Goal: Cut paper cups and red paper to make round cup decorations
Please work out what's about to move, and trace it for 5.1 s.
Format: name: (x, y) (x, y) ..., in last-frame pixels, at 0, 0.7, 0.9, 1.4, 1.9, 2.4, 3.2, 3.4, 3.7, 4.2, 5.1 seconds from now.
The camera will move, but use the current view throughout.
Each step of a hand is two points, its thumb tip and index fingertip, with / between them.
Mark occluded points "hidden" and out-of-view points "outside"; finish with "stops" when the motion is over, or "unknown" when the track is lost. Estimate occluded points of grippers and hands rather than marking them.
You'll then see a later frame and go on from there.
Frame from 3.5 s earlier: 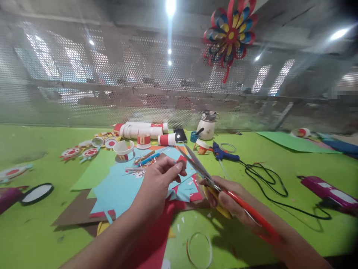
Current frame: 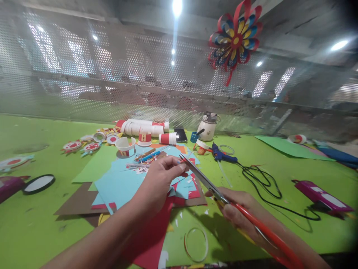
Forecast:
red and yellow handled scissors: (223, 198) (223, 199) (221, 198) (231, 195) (251, 211) (276, 233) (278, 236) stops
small red paper circle: (183, 162) (184, 164) (184, 164) (190, 170) (198, 183) (198, 193) (197, 195) stops
left hand: (188, 166)/(185, 170) (190, 167)/(187, 171) (190, 167)/(187, 170) (195, 173)/(189, 176) (203, 194)/(201, 196) (206, 203)/(203, 208) (206, 202)/(200, 205) (207, 203)/(199, 206) (205, 202)/(198, 206) (205, 205)/(199, 207) (206, 206)/(194, 206)
right hand: (220, 206)/(203, 202) (220, 208)/(207, 209) (220, 207)/(206, 207) (230, 203)/(220, 202) unknown

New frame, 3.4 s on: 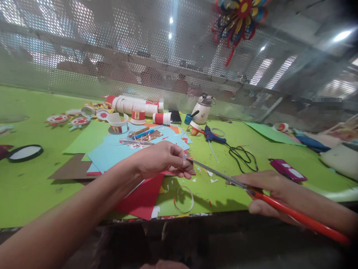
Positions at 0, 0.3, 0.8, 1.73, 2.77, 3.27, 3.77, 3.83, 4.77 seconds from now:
red and yellow handled scissors: (249, 191) (248, 189) (249, 190) (249, 190) (251, 191) (251, 188) (251, 185) (251, 185) (214, 172)
small red paper circle: (187, 160) (188, 160) (188, 160) (186, 159) (187, 161) (188, 161) (187, 159) (187, 158) (184, 140)
left hand: (196, 166)/(189, 168) (194, 165)/(188, 167) (194, 168)/(189, 169) (195, 168)/(184, 168) (194, 170)/(188, 171) (194, 170)/(188, 170) (196, 167)/(188, 167) (196, 165)/(188, 165) (190, 144)/(179, 146)

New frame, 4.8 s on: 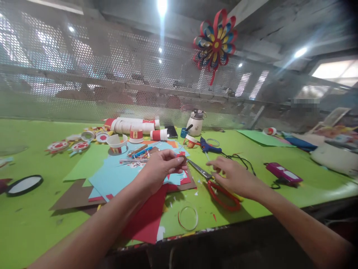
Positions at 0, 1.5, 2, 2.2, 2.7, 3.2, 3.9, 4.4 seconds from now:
small red paper circle: (182, 155) (175, 155) (175, 155) (176, 157) (177, 156) (177, 155) (179, 154) (172, 146)
left hand: (187, 159)/(178, 161) (177, 157)/(176, 159) (177, 159)/(174, 159) (179, 161)/(177, 161) (171, 164)/(175, 157) (180, 157)/(175, 157) (176, 154)/(176, 155) (174, 146)/(172, 148)
right hand: (212, 172)/(206, 166) (182, 156)/(179, 157) (183, 151)/(181, 154) (178, 157)/(179, 162) (180, 158)/(181, 163) (181, 160)/(179, 161) (181, 156)/(180, 160) (187, 154)/(186, 159)

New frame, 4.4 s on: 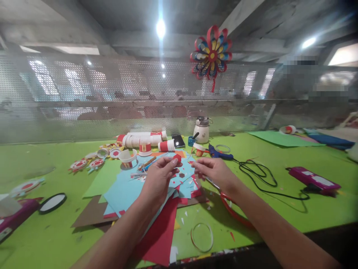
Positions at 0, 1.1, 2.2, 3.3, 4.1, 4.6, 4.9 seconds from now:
red and yellow handled scissors: (225, 196) (232, 184) (225, 194) stops
small red paper circle: (177, 158) (174, 154) (184, 162) stops
right hand: (194, 165)/(193, 171) (236, 194)/(228, 186) (223, 204)/(213, 195) (222, 206)/(212, 191) (223, 206)/(213, 193) (223, 206)/(213, 195) unknown

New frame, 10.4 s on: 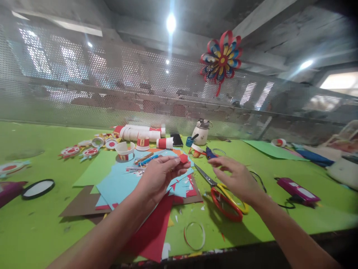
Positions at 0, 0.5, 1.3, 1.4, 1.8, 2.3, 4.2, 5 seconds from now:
small red paper circle: (183, 158) (185, 163) (185, 168) (185, 168) (185, 168) (186, 169) (181, 175) (181, 173)
left hand: (184, 159)/(183, 162) (185, 164)/(186, 166) (187, 167)/(184, 170) (187, 167)/(185, 171) (177, 168)/(178, 166) (185, 169)/(182, 171) (175, 186)/(174, 166) (172, 172)/(170, 160)
right hand: (215, 169)/(208, 164) (187, 162)/(187, 166) (187, 166)/(188, 170) (188, 166)/(189, 171) (188, 168)/(190, 173) (190, 167)/(191, 173) (182, 173)/(184, 176) (182, 170)/(184, 173)

